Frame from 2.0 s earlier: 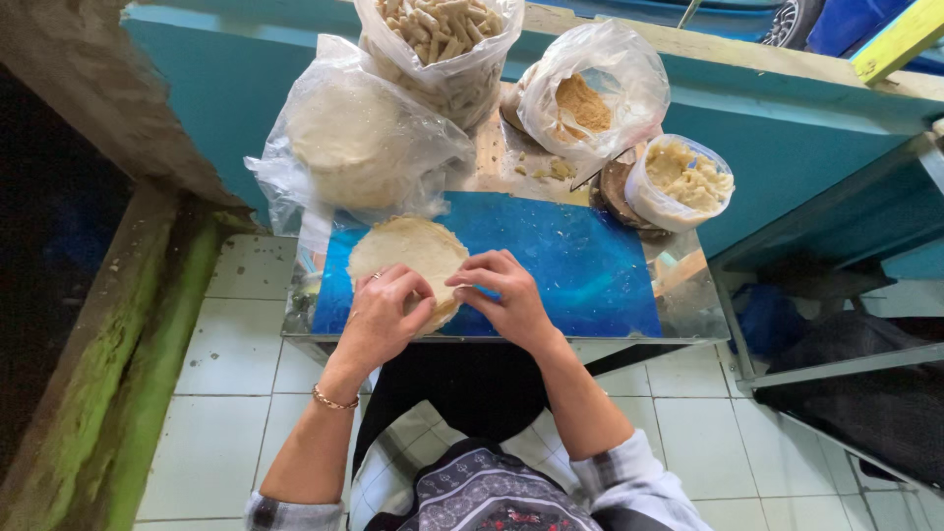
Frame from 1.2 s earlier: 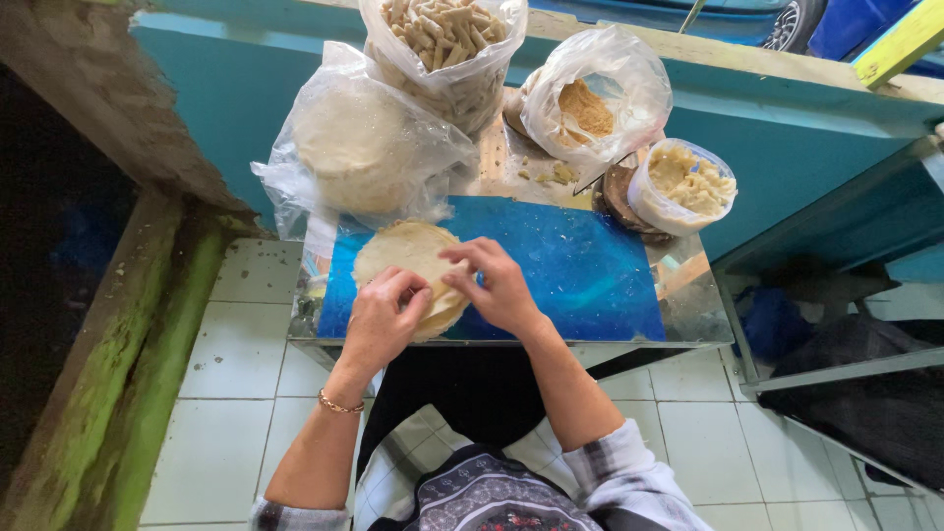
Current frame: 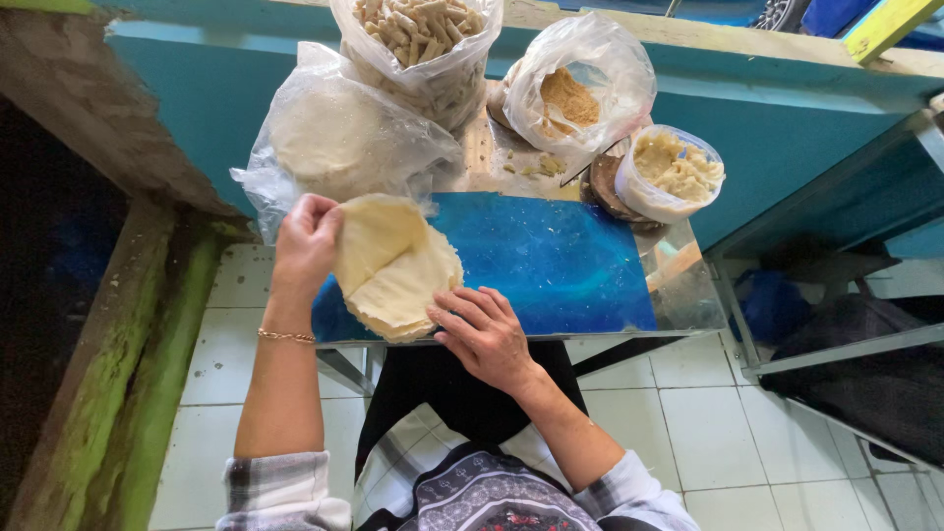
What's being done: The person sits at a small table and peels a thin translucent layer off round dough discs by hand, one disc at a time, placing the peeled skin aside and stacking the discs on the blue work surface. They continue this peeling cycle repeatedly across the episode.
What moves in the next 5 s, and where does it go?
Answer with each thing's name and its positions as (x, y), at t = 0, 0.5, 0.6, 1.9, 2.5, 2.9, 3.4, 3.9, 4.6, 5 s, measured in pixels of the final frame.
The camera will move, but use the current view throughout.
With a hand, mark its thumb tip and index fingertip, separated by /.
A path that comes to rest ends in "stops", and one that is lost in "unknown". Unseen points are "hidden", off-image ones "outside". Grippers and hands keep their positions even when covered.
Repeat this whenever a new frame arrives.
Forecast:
round dough disc: (378, 240) (328, 179) (340, 161) (559, 245) (544, 240) (547, 253) (541, 299) (541, 314) (535, 317) (528, 324)
left hand: (344, 200)/(343, 202) (288, 114)/(290, 125) (329, 92)/(329, 101) (537, 198)/(546, 207) (542, 205)/(557, 194) (540, 216)/(547, 222) (511, 299)/(515, 297) (506, 360)/(499, 351) (504, 336)/(508, 355) (484, 355)/(472, 337)
right hand: (439, 334)/(432, 308) (437, 331)/(432, 307) (436, 328)/(431, 307) (582, 204)/(581, 186) (570, 208)/(576, 174) (558, 212)/(551, 195) (554, 275)/(556, 269) (523, 352)/(525, 339) (524, 354)/(526, 349) (516, 349)/(518, 342)

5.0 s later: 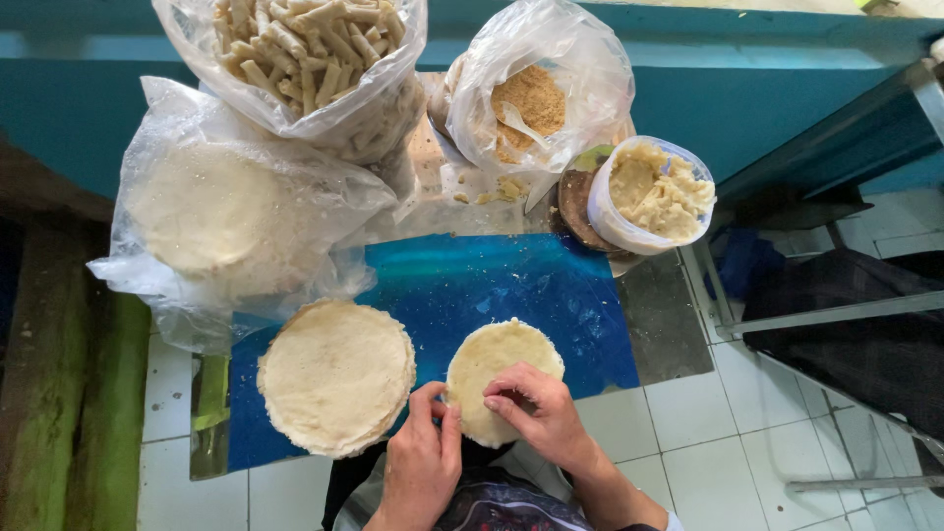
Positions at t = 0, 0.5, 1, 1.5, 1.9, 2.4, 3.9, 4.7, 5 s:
round dough disc: (501, 372) (516, 365) (526, 362) (520, 367) (520, 371) (508, 383) (502, 411) (388, 408) (288, 428)
thin round dough sheet: hidden hidden hidden hidden hidden (527, 380) (528, 415) (558, 390) (665, 321)
left hand: (456, 411)/(441, 390) (471, 401)/(460, 395) (493, 404)/(493, 397) (506, 405)/(501, 392) (507, 412)/(500, 398) (486, 394)/(483, 390) (489, 386)/(493, 385) (318, 386)/(334, 393) (256, 419)/(272, 426)
right hand: (490, 400)/(492, 393) (493, 398)/(494, 388) (506, 414)/(513, 395) (524, 398)/(519, 394) (521, 388)/(516, 390) (534, 382)/(526, 384) (548, 377)/(498, 360) (611, 362)/(591, 345) (671, 306)/(668, 301)

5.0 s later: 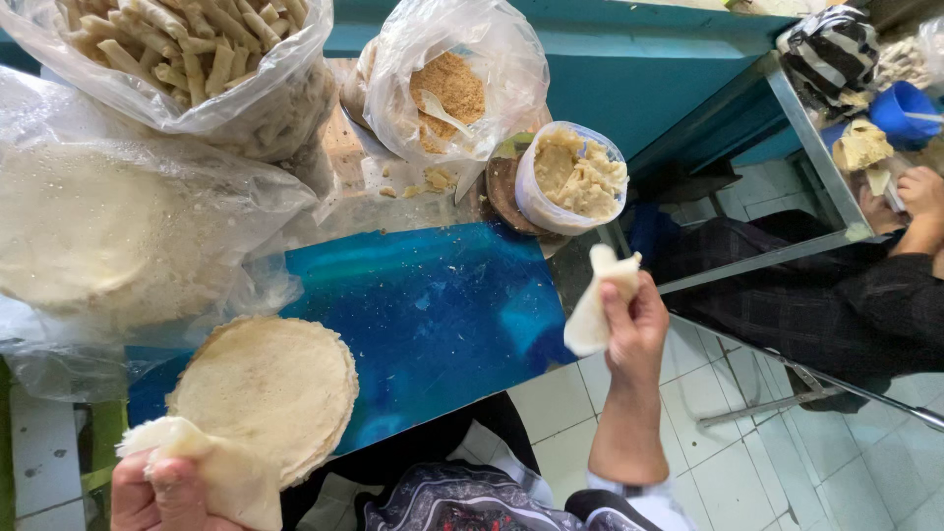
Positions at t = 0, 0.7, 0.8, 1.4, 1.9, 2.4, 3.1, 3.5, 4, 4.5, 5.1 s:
round dough disc: (214, 469) (333, 430) (390, 427) (492, 380) (508, 383) (493, 374) (513, 333) (497, 309) (495, 306) (495, 303) (517, 299)
thin round dough sheet: (600, 299) (503, 298) (508, 296) (508, 296) (508, 296) (508, 296) (508, 296) hidden hidden hidden hidden
left hand: (170, 467)/(193, 470) (303, 415)/(309, 419) (384, 407)/(389, 398) (459, 367)/(460, 358) (494, 385)/(488, 371) (482, 361)/(476, 346) (479, 332)/(481, 282) (463, 308)/(468, 258) (459, 322)/(457, 272) (461, 359)/(471, 343) (329, 447)/(310, 427)
right hand: (600, 284)/(597, 278) (469, 350)/(482, 325) (469, 373)/(479, 330) (531, 353)/(525, 344) (529, 364)/(521, 355) (524, 360)/(528, 331) (548, 316)/(546, 299) (531, 291)/(521, 270) (527, 287)/(527, 262) (539, 280)/(539, 270) (391, 394)/(384, 379)

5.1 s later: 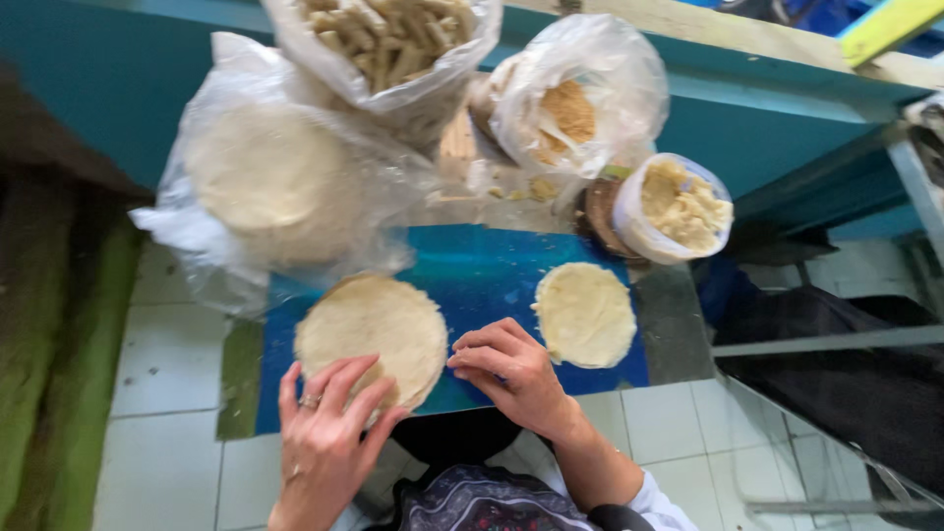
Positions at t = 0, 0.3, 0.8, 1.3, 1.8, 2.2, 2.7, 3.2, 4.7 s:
round dough disc: (372, 339) (372, 339) (370, 330) (384, 287) (367, 311) (370, 281) (507, 228) (520, 315) (520, 343)
left hand: (396, 409)/(385, 386) (399, 406)/(389, 397) (388, 391)/(387, 377) (353, 330)/(302, 292) (370, 377)/(362, 356) (371, 370)/(364, 352) (400, 360)/(401, 338) (441, 293)/(510, 279) (495, 340)/(520, 307)
right hand: (459, 374)/(457, 358) (429, 389)/(423, 375) (418, 367)/(415, 354) (421, 293)/(415, 284) (406, 340)/(388, 316) (397, 273)/(399, 258) (515, 222)/(513, 205) (516, 379)/(527, 358) (574, 332)/(553, 316)

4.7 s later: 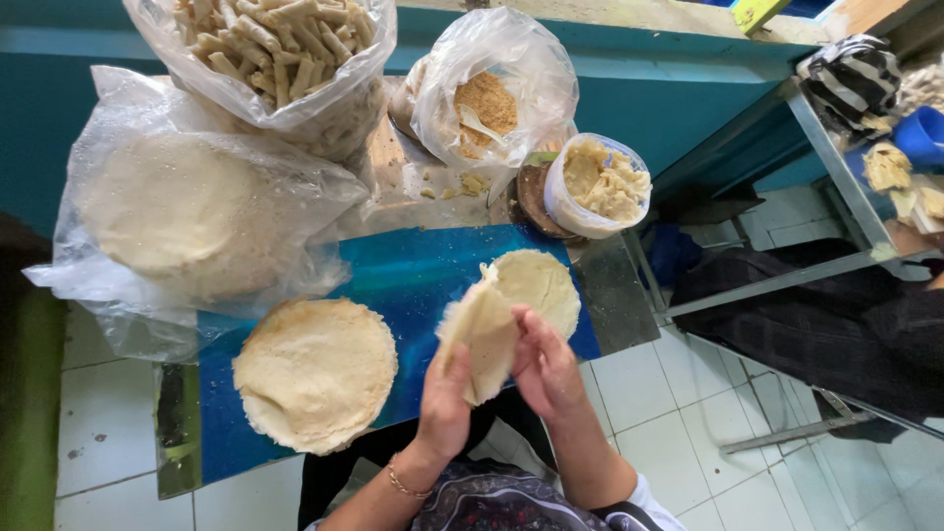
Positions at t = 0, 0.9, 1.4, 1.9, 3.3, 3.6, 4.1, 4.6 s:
round dough disc: (479, 339) (430, 341) (431, 343) (431, 344) (420, 344) (444, 337) (464, 328) (473, 339)
thin round dough sheet: hidden (626, 324) (525, 302) (527, 302) (525, 300) (533, 295) stops
left hand: (452, 341)/(474, 304) (384, 342)/(416, 315) unknown
right hand: (530, 319)/(508, 307) (633, 296)/(634, 288) (548, 270)/(548, 263) (557, 271)/(559, 260) (566, 288)/(570, 272) (504, 336)/(509, 322) (468, 407)/(472, 377) (467, 350)/(480, 334)

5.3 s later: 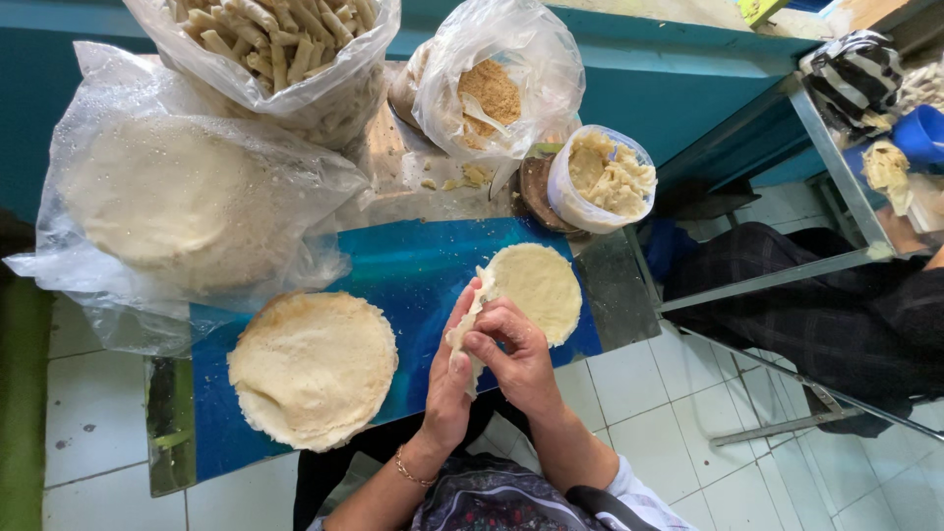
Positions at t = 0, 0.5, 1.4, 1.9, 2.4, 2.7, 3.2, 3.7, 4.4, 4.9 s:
round dough disc: (469, 327) (465, 337) (488, 324) (460, 338) (453, 352) (458, 356) (466, 373) (481, 367) (470, 370) (478, 380)
left hand: (458, 355)/(469, 291) (460, 340)/(462, 326) (467, 364)/(453, 345) (479, 359)/(477, 348) (492, 383)/(480, 373) (478, 379)/(466, 374) (459, 367)/(454, 355) (476, 375)/(475, 366) (446, 370)/(449, 355) (447, 394)/(443, 380)
right hand: (470, 340)/(474, 340) (473, 344)/(477, 342) (496, 354)/(502, 354) (490, 367)/(497, 366) (482, 397)/(492, 365) (487, 369)/(482, 348) (475, 371)/(481, 356) (486, 370)/(494, 335) (493, 369)/(510, 352) (490, 367)/(509, 341)

